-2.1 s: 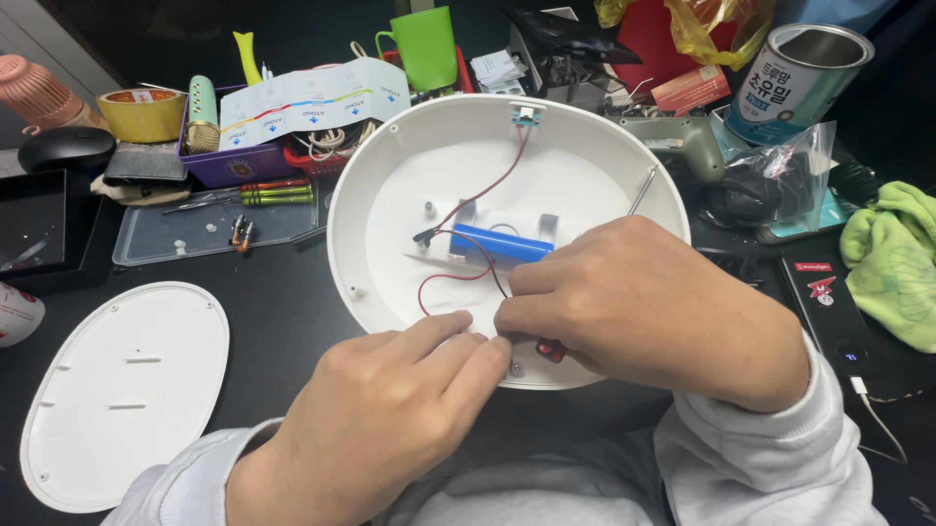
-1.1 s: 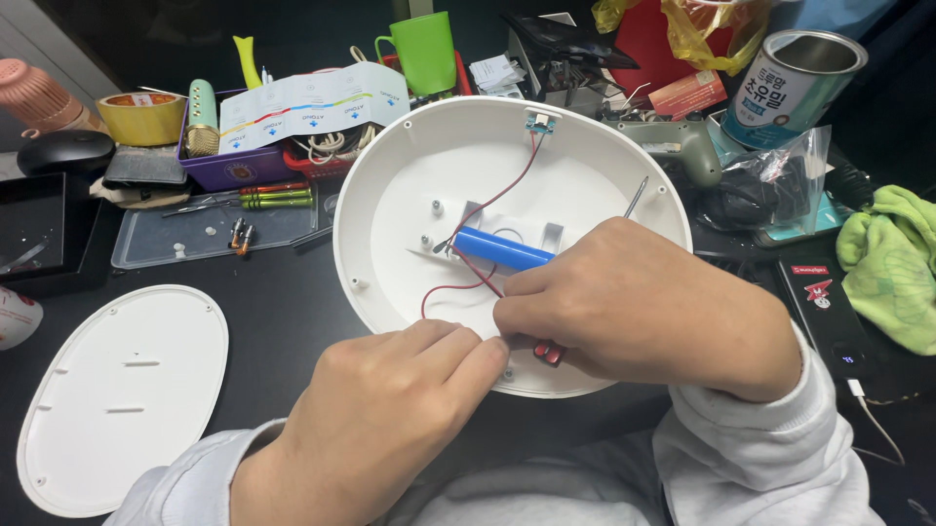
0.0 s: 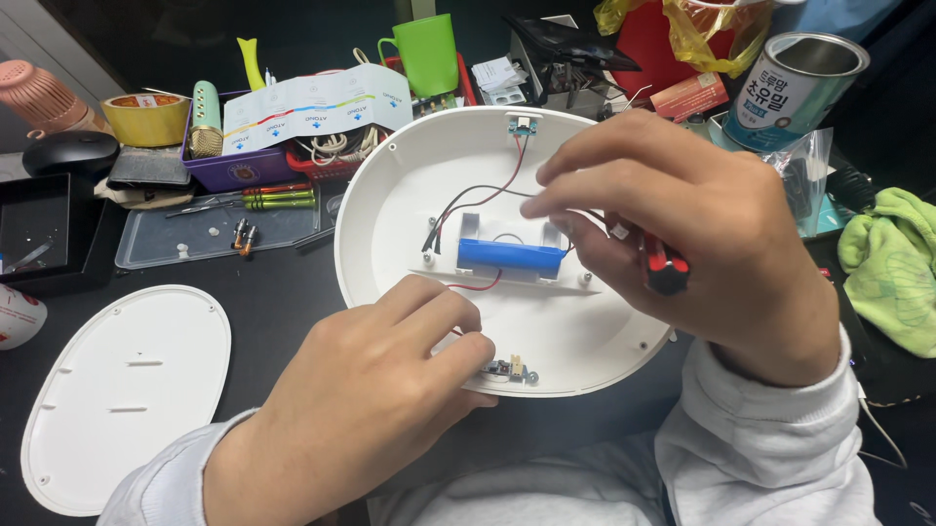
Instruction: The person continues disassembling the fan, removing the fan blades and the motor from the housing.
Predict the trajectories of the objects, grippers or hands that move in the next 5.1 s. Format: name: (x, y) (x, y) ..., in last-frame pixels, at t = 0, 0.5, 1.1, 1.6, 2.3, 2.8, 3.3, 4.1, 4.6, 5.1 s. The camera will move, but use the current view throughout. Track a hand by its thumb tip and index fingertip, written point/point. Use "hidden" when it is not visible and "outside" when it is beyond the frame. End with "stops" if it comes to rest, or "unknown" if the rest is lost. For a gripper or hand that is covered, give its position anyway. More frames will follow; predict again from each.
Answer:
white oval fan housing: (512, 250) (514, 249) (515, 243) (516, 245) (517, 243) (519, 245) (519, 244) (520, 252) (518, 235) (520, 221)
red and black screwdriver: (661, 263) (609, 302) (537, 352) (539, 359) (544, 354) (540, 353) (547, 351) (551, 305) (635, 241) (665, 217)
left hand: (474, 382)/(459, 361) (477, 359)/(438, 369) (446, 336)/(439, 389) (460, 360)/(447, 411) (456, 358)/(447, 415) (480, 372)/(462, 420) (475, 367)/(457, 419) (493, 382)/(463, 431) (487, 346)/(467, 391) (479, 321)/(475, 361)
right hand: (567, 205)/(541, 205) (587, 233)/(535, 270) (507, 326)/(479, 332) (524, 328)/(526, 333) (531, 322)/(537, 331) (533, 320)/(531, 331) (529, 325)/(534, 327) (543, 279)/(510, 285) (559, 191)/(552, 207) (591, 162)/(571, 196)

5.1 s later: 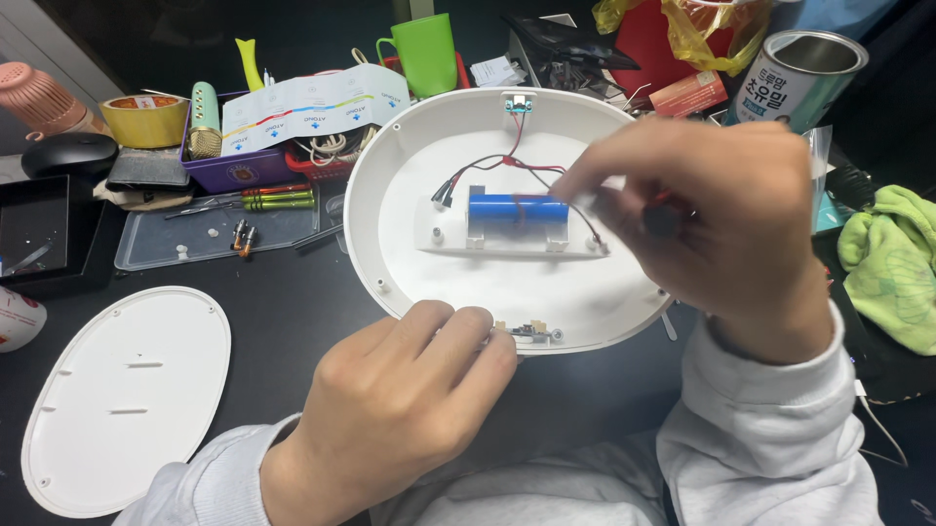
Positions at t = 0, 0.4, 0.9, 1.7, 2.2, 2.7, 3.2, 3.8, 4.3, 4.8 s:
blue cylindrical battery: (518, 209) (516, 210) (522, 190) (636, 224) (540, 304) (445, 378) (166, 172) (214, 206) (198, 225) (198, 225)
red and black screwdriver: (663, 216) (592, 230) (595, 191) (778, 212) (629, 334) (654, 376) (768, 385) (769, 359) (816, 322) (821, 252)
left hand: (477, 321)/(474, 361) (477, 321)/(474, 361) (463, 283)/(458, 326) (520, 322)/(455, 333) (523, 354)/(474, 321) (455, 388)/(444, 332) (183, 193)/(183, 153) (214, 216)/(224, 194) (185, 167)/(212, 137) (443, 267)/(473, 238)
right hand: (588, 161)/(569, 195) (569, 230)/(548, 205) (596, 187)/(567, 164) (694, 140)/(672, 172) (597, 256)/(543, 292) (548, 395)/(529, 399) (683, 323)/(644, 331) (651, 295)/(637, 302) (692, 269)/(697, 279) (779, 279)/(803, 216)

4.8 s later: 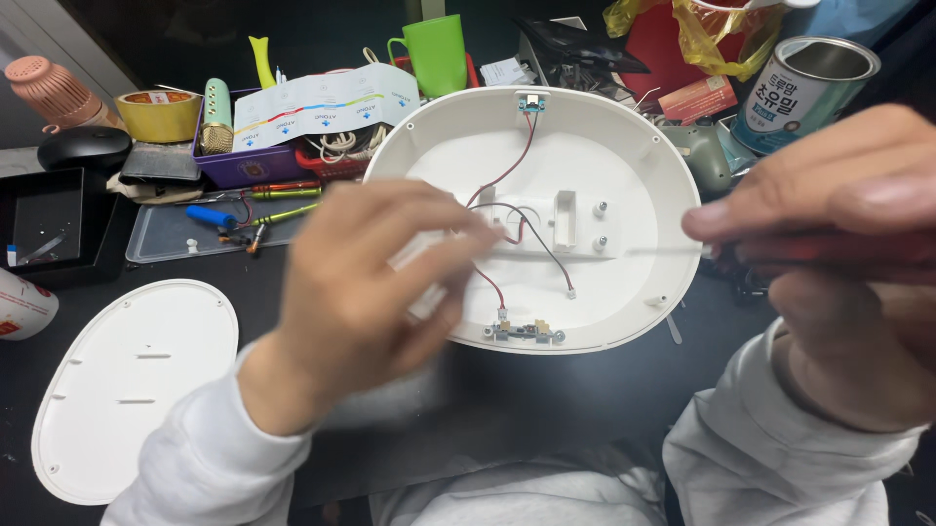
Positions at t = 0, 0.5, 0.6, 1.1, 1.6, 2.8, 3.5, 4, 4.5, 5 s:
white oval fan housing: (529, 219) (529, 220) (528, 220) (521, 215) (461, 208) (465, 215) stops
red and black screwdriver: (834, 251) (712, 337) (696, 331) (687, 311) (657, 293) (643, 321) (645, 335) (668, 350) (673, 353) (672, 364)
small silver screw: (559, 336) (559, 336) (559, 336) (559, 336) (559, 336) (539, 318) stops
left hand: (455, 262)/(484, 234) (539, 318)/(506, 319) (533, 306)/(500, 324) (519, 296)/(499, 328) (490, 290)/(473, 339) (463, 291)/(465, 349) stops
right hand: (790, 278)/(816, 215) (670, 407)/(737, 292) (656, 402)/(721, 286) (652, 385)/(724, 261) (633, 350)/(680, 253) (612, 384)/(657, 291) (624, 395)/(664, 326) (593, 375)/(610, 331) (585, 370)/(608, 336) (620, 346)/(604, 333)

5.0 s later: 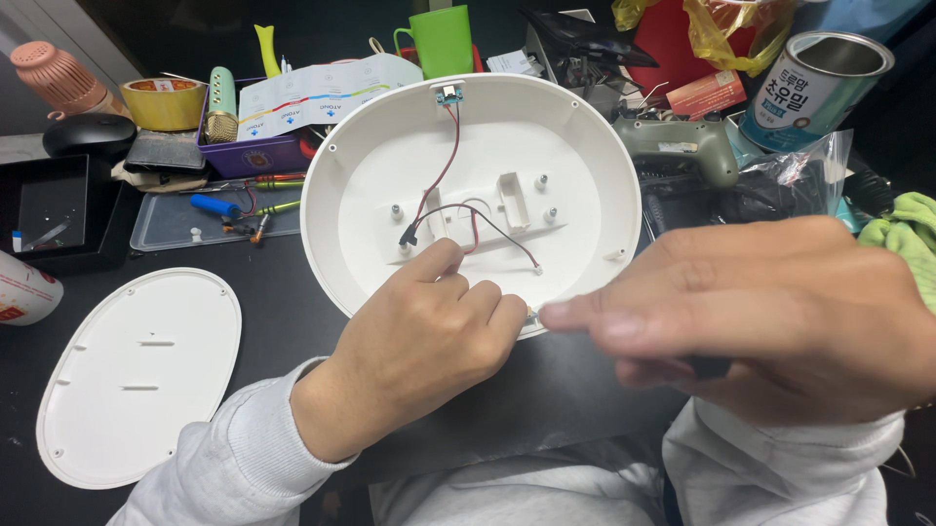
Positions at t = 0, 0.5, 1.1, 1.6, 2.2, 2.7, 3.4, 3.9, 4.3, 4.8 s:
red and black screwdriver: (680, 361) (593, 313) (627, 313) (627, 301) (619, 291) (604, 293) (607, 294) (598, 295) (631, 279) (606, 289)
right hand: (627, 342)/(611, 328) (589, 351)/(620, 296) (628, 271)/(613, 284) (607, 289)/(629, 242) (613, 265)/(623, 248) (581, 300)/(631, 264) (621, 284)/(641, 259) (609, 334)/(631, 276) (627, 285)/(675, 226) (617, 306)/(644, 259)

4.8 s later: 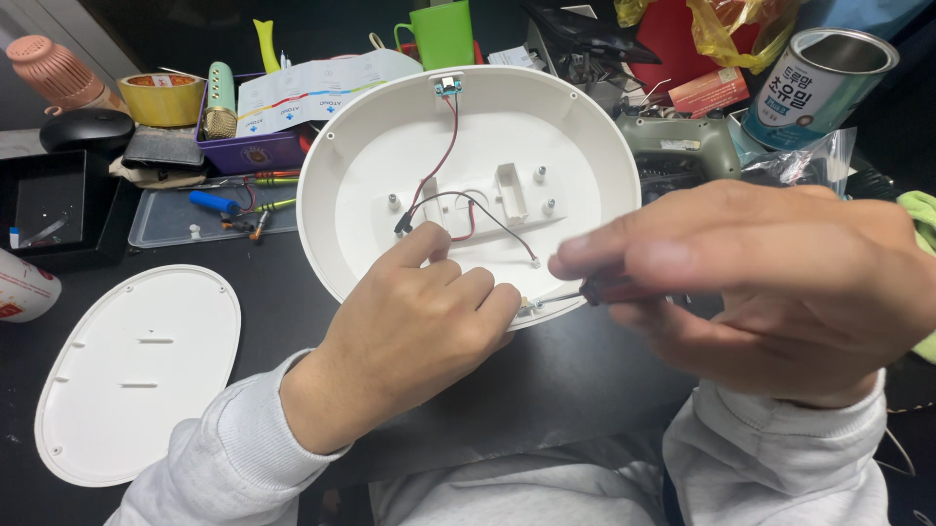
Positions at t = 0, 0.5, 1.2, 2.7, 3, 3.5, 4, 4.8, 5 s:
red and black screwdriver: (611, 288) (633, 297) (601, 301) (625, 290) (640, 268) (628, 294) (640, 272) (632, 275) (641, 256)
right hand: (622, 305)/(651, 258) (636, 324)/(651, 312) (609, 330)/(630, 270) (624, 294)/(677, 237) (639, 297)/(700, 192) (598, 318)/(651, 251) (658, 277)/(704, 181) (639, 288)/(677, 215) (685, 246)/(690, 202)

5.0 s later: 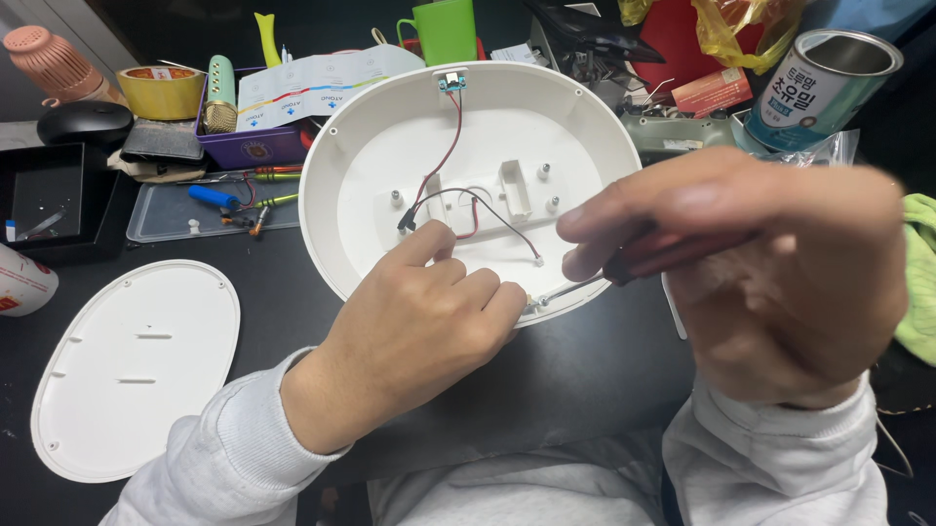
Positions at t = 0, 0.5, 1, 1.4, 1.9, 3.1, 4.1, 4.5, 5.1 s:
red and black screwdriver: (651, 256) (635, 281) (631, 264) (632, 268) (658, 234) (697, 171) (776, 187) (618, 274) (595, 286)
small silver screw: (543, 300) (545, 300) (544, 299) (545, 298) (540, 298) (522, 265) hidden hidden hidden
left hand: (466, 271)/(466, 329) (469, 272)/(467, 328) (470, 270)/(467, 327) (471, 271)/(469, 328) (466, 268)/(464, 325) (558, 348)/(520, 216) (504, 255)/(499, 249) (484, 253)/(491, 246) (472, 254)/(491, 241)
right hand: (696, 247)/(702, 202) (611, 313)/(686, 240) (667, 248)/(693, 217) (600, 310)/(655, 259) (632, 257)/(751, 151) (684, 179)/(814, 99) (781, 189)/(770, 155) (583, 310)/(697, 256) (554, 327)/(659, 262)

